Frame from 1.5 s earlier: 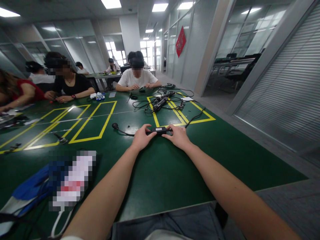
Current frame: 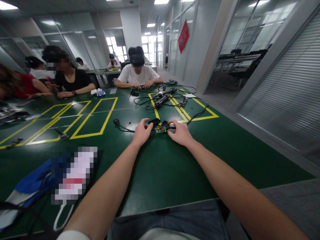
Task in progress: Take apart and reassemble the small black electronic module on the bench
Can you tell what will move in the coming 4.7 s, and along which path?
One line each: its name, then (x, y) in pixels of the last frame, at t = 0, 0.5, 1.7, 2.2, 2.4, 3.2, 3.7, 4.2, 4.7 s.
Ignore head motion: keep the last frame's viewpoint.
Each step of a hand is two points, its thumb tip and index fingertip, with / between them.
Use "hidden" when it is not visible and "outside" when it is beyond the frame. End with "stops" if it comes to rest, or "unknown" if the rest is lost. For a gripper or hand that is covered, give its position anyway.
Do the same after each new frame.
black module bottom shell: (165, 125) (164, 125) (168, 131) (168, 131) (164, 133) (161, 133) stops
left hand: (152, 124)/(151, 121) (156, 133)/(156, 131) (156, 131)/(157, 129) (156, 131)/(158, 129) (154, 131)/(157, 130) (152, 132)/(155, 129) (150, 133)/(155, 132) (147, 132)/(154, 129) (150, 131)/(155, 133)
right hand: (168, 131)/(166, 125) (167, 134)/(164, 128) (162, 135)/(164, 130) (164, 134)/(162, 129) (168, 132)/(164, 130) (168, 130)/(163, 130) (167, 130)/(163, 131) (170, 132)/(163, 129) (169, 132)/(163, 132)

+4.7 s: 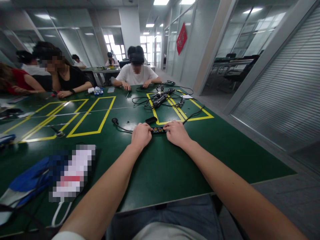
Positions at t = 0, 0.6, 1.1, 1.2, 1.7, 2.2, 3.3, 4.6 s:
black module cover with white label: (151, 120) (151, 120) (156, 124) (157, 124) (159, 127) stops
left hand: (148, 130)/(154, 132) (153, 128)/(151, 124) (152, 128)/(154, 127) (152, 129)/(155, 128) (153, 131)/(155, 129) (154, 132)/(159, 129) (157, 133)/(158, 126) (155, 134)/(159, 126)
right hand: (167, 131)/(161, 131) (167, 132)/(162, 130) (166, 131)/(162, 124) (166, 131)/(162, 122) (166, 131)/(161, 126) (165, 133)/(160, 124) (160, 134)/(159, 126) (161, 133)/(160, 123)

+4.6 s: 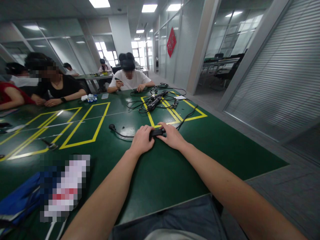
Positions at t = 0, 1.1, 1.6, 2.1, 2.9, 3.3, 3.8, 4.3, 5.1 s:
black module cover with white label: (157, 132) (156, 132) (155, 130) (155, 131) (156, 130) (151, 127) (146, 127) (143, 125) (143, 125)
left hand: (151, 138)/(155, 130) (153, 134)/(153, 131) (151, 133)/(145, 135) (152, 134)/(147, 135) (152, 133)/(148, 134) (147, 128)/(146, 135) (148, 131)/(147, 133) (149, 133)/(148, 129) (148, 133)/(146, 134)
right hand: (158, 136)/(156, 126) (158, 135)/(156, 131) (156, 135)/(161, 132) (157, 136)/(162, 132) (158, 135)/(162, 132) (160, 135)/(161, 132) (161, 133)/(161, 125) (161, 134)/(160, 128) (163, 133)/(159, 131)

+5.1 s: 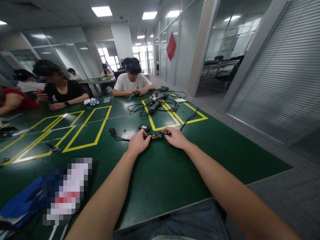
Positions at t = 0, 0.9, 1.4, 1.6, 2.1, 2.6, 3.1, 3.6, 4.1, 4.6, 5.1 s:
black module cover with white label: (144, 128) (144, 128) (144, 128) (144, 128) (144, 128) (145, 131) (144, 131) (155, 135) stops
left hand: (149, 136)/(147, 137) (147, 136)/(152, 137) (148, 138)/(152, 140) (149, 138)/(152, 140) (143, 135)/(147, 134) (143, 134)/(146, 131) (144, 132)/(143, 128) (154, 138)/(156, 133) stops
right hand: (165, 135)/(161, 134) (164, 135)/(160, 136) (166, 135)/(162, 137) (166, 135)/(162, 137) (162, 137)/(156, 134) (158, 142)/(151, 138) (159, 140)/(153, 132) (165, 137)/(156, 131) (161, 138)/(155, 132) (157, 140)/(154, 132) (157, 139)/(154, 132)

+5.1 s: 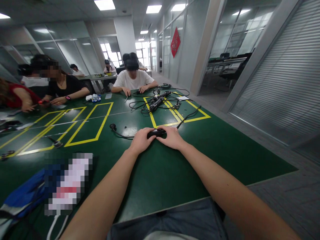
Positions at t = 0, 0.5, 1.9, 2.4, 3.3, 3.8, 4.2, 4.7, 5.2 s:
left hand: (154, 136)/(155, 131) (154, 137)/(156, 131) (154, 136)/(149, 137) (152, 134)/(148, 136) (153, 133)/(148, 136) (153, 132)/(148, 136) stops
right hand: (157, 137)/(155, 129) (159, 135)/(155, 131) (160, 137)/(166, 135) (159, 136)/(164, 134) (160, 136)/(164, 134) (160, 136)/(164, 133) (160, 136)/(164, 133) (160, 136)/(164, 133) (160, 138)/(165, 136)

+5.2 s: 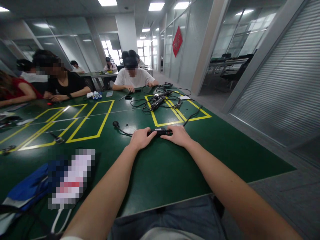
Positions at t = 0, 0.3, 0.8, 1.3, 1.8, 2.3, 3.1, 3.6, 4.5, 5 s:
black module cover with white label: (160, 131) (161, 131) (159, 131) (157, 128) (155, 127) (155, 127) (155, 127) (155, 127) (149, 128) (148, 125)
left hand: (156, 131)/(151, 136) (155, 130)/(150, 135) (156, 134)/(155, 128) (152, 127)/(149, 124) (149, 131)/(150, 132) (148, 132)/(150, 134) (150, 133)/(152, 134) (154, 134)/(156, 136) (149, 129)/(149, 127) (147, 129)/(149, 128)
right hand: (160, 136)/(166, 134) (160, 136)/(165, 133) (161, 136)/(161, 131) (161, 137)/(163, 130) (168, 130)/(167, 129) (167, 133)/(163, 131) (167, 132)/(163, 132) (163, 133)/(163, 136) (166, 136)/(162, 131) (165, 137)/(161, 131)

